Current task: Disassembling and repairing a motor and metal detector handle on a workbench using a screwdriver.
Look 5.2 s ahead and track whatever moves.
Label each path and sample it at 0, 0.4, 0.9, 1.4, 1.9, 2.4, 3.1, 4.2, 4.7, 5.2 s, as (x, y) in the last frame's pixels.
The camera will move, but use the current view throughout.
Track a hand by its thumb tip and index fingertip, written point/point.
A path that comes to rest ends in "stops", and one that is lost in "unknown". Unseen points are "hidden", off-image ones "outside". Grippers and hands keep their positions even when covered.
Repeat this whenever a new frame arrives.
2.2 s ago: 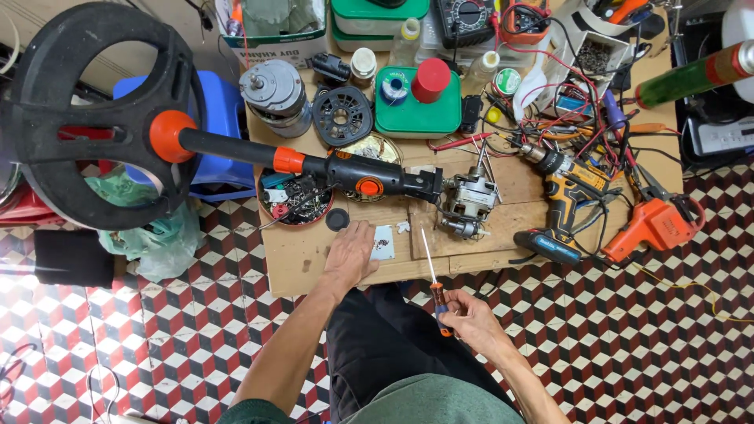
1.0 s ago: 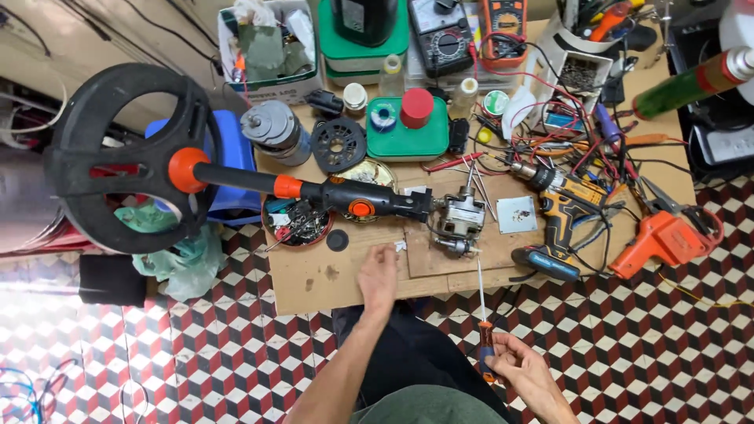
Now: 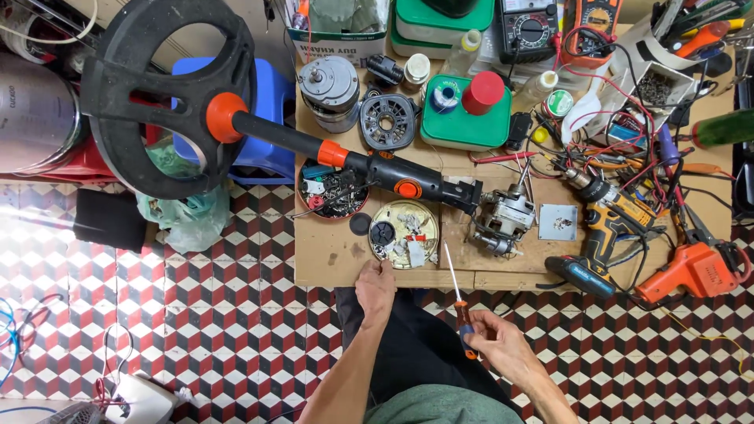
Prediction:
orange and blue screwdriver: (461, 306) (454, 300) (448, 309) (448, 303) (445, 289) (445, 300) (444, 301) (449, 223) (426, 219) (426, 219)
left hand: (387, 259)/(385, 272) (413, 259)/(403, 236) (400, 237)/(398, 231) (400, 226)/(398, 221) (414, 240)/(414, 229) (414, 228)/(413, 214) (409, 221)/(409, 224) (406, 223)/(410, 231) (420, 236)/(422, 245) (406, 240)/(406, 237)
right hand: (466, 337)/(462, 323) (462, 329)/(461, 314) (458, 339)/(456, 330) (457, 331)/(458, 322) (454, 318)/(455, 312) (454, 331)/(457, 325) (452, 330)/(455, 321) (460, 251)/(471, 231) (433, 246)/(429, 241) (453, 248)/(450, 249)

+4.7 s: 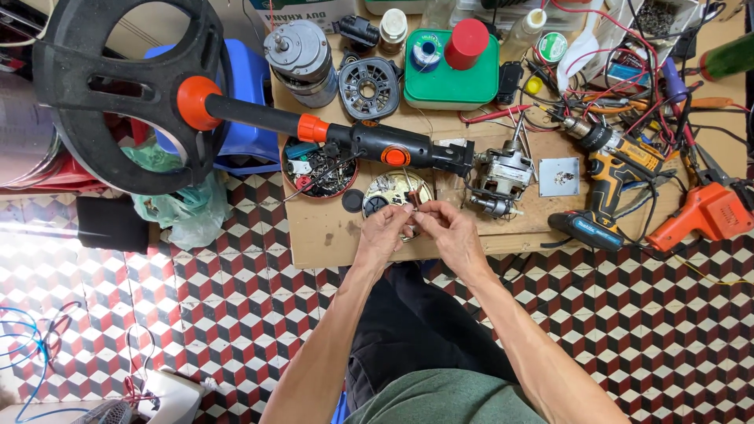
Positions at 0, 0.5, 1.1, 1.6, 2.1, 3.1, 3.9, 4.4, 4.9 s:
round gold tin lid of small parts: (397, 201) (397, 201) (397, 201) (397, 201) (417, 191) stops
black ribbed round knob: (375, 207) hidden hidden (391, 206) stops
flat white plastic piece: (404, 225) (404, 225) (407, 191) (396, 179) stops
left hand: (408, 208)/(412, 217) (395, 214)/(395, 211) (400, 195)/(397, 191) (382, 209)/(388, 202) (384, 222)/(395, 205) (405, 215)/(413, 190) (393, 207)/(399, 186) (421, 188)/(421, 201) (454, 156)/(447, 173)
right hand: (421, 216)/(417, 212) (443, 216)/(441, 218) (444, 260)/(436, 257) (416, 250)/(412, 242) (434, 236)/(444, 216) (429, 235)/(434, 222) (435, 223)/(433, 219) (503, 234)/(495, 227) (573, 187)/(564, 185)

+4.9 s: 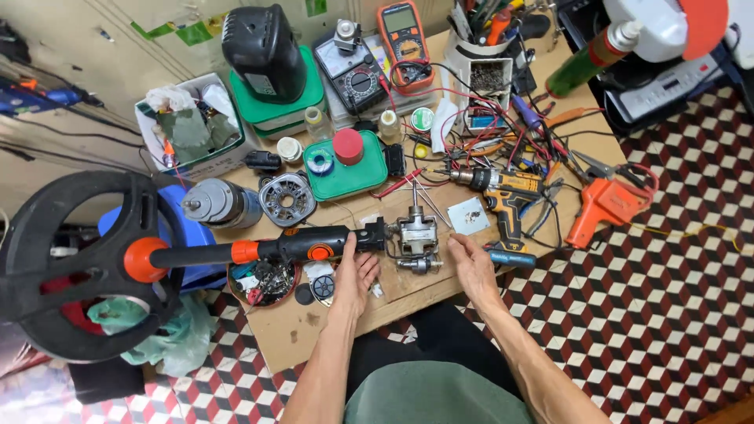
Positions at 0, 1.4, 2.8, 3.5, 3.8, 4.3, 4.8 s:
left hand: (351, 239)/(360, 248) (365, 230)/(367, 225) (340, 303)/(331, 291) (321, 302)/(319, 300) (304, 291)/(302, 291) (324, 292)/(320, 289) (315, 272)/(312, 272)
right hand: (453, 241)/(453, 236) (433, 227)/(437, 225) (376, 319)/(380, 310) (356, 310)/(358, 297) (362, 308)/(366, 297) (364, 286)/(367, 280) (350, 294)/(354, 277)

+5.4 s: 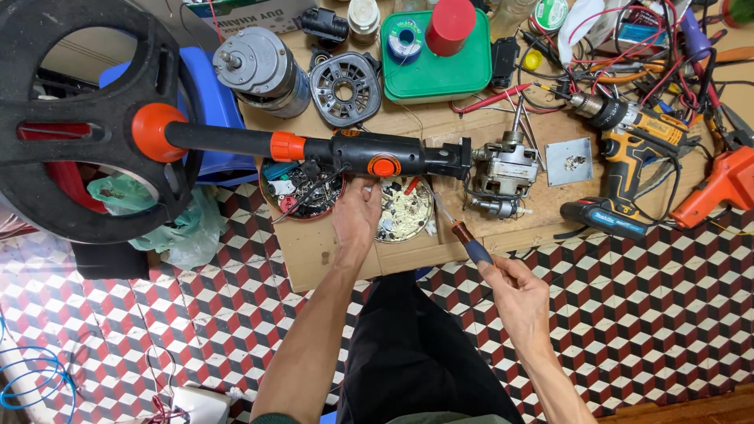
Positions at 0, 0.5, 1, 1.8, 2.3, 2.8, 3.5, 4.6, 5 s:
orange and blue screwdriver: (459, 230) (451, 257) (451, 242) (462, 244) (472, 240) (473, 244) (431, 239) (433, 240) (441, 239)
left hand: (376, 185)/(371, 182) (432, 230)/(447, 235) (400, 232)/(395, 224) (402, 205)/(401, 204) (395, 209)/(401, 199) (390, 206)/(400, 195) (351, 216)/(352, 219) (379, 248)/(371, 232) (389, 252)/(381, 229)
right hand: (482, 267)/(481, 261) (481, 297)/(487, 285) (453, 254)/(460, 237) (465, 256)/(470, 239) (481, 254)/(486, 235) (484, 257)/(488, 238) (430, 250)/(433, 235) (434, 252)/(437, 237) (446, 249)/(449, 235)

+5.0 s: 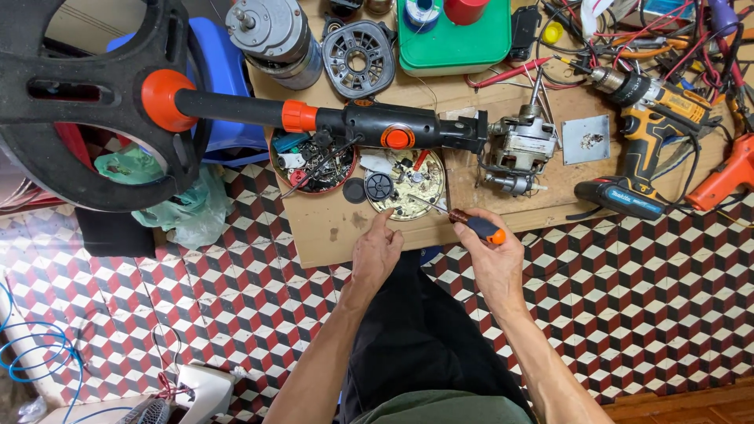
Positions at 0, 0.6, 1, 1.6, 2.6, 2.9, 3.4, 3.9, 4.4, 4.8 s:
orange and blue screwdriver: (455, 216) (446, 208) (454, 206) (423, 193) (426, 214) (441, 210) (433, 181) (459, 193) (457, 198) (476, 211)
black ribbed round knob: (378, 186) (378, 186) (377, 186) (405, 207) (405, 207) (405, 207) (405, 207) (405, 207) (411, 203) (382, 197)
flat white plastic piece: (376, 164) (376, 164) (376, 164) (376, 164) (376, 164) (378, 188) (374, 191) stops
left hand: (397, 233)/(389, 210) (378, 207)/(372, 194) (381, 203)/(378, 199) (395, 235)/(395, 229) (380, 212)/(365, 189) (386, 213)/(387, 185) (384, 207)/(364, 183) (384, 207)/(367, 185) (417, 222)/(419, 208) (401, 220)/(397, 189)
right hand: (458, 228)/(461, 214) (448, 220)/(453, 206) (456, 217)/(462, 204) (427, 206)/(432, 190) (431, 224)/(434, 209) (442, 224)/(445, 209) (433, 195)/(440, 182) (463, 204)/(470, 192) (459, 209)/(467, 197) (482, 222)/(486, 210)

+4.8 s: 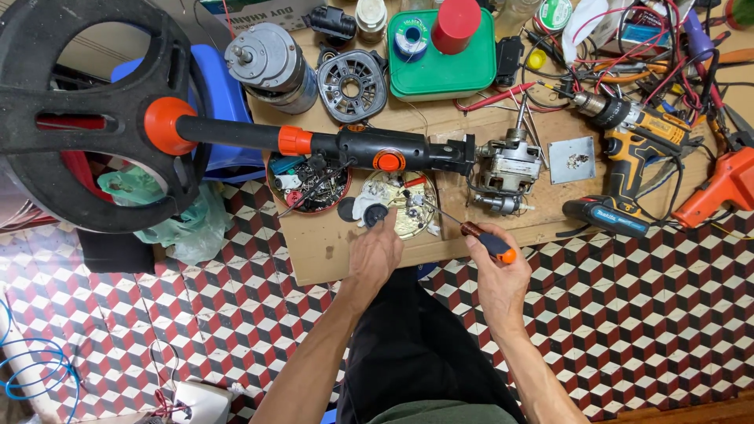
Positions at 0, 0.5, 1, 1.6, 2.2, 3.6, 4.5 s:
orange and blue screwdriver: (467, 228) (450, 211) (450, 213) (469, 227) (474, 221) (466, 245) (473, 245)
left hand: (395, 237)/(391, 206) (400, 229)/(397, 209) (404, 225)/(388, 193) (410, 233)/(399, 199) (413, 238)/(406, 212) (396, 229)/(398, 223) (409, 228)/(412, 222)
right hand: (472, 239)/(476, 227) (450, 225)/(456, 210) (453, 225)/(462, 209) (473, 241)/(482, 222) (474, 234)/(484, 213) (468, 257)/(476, 238) (475, 259)/(483, 238)

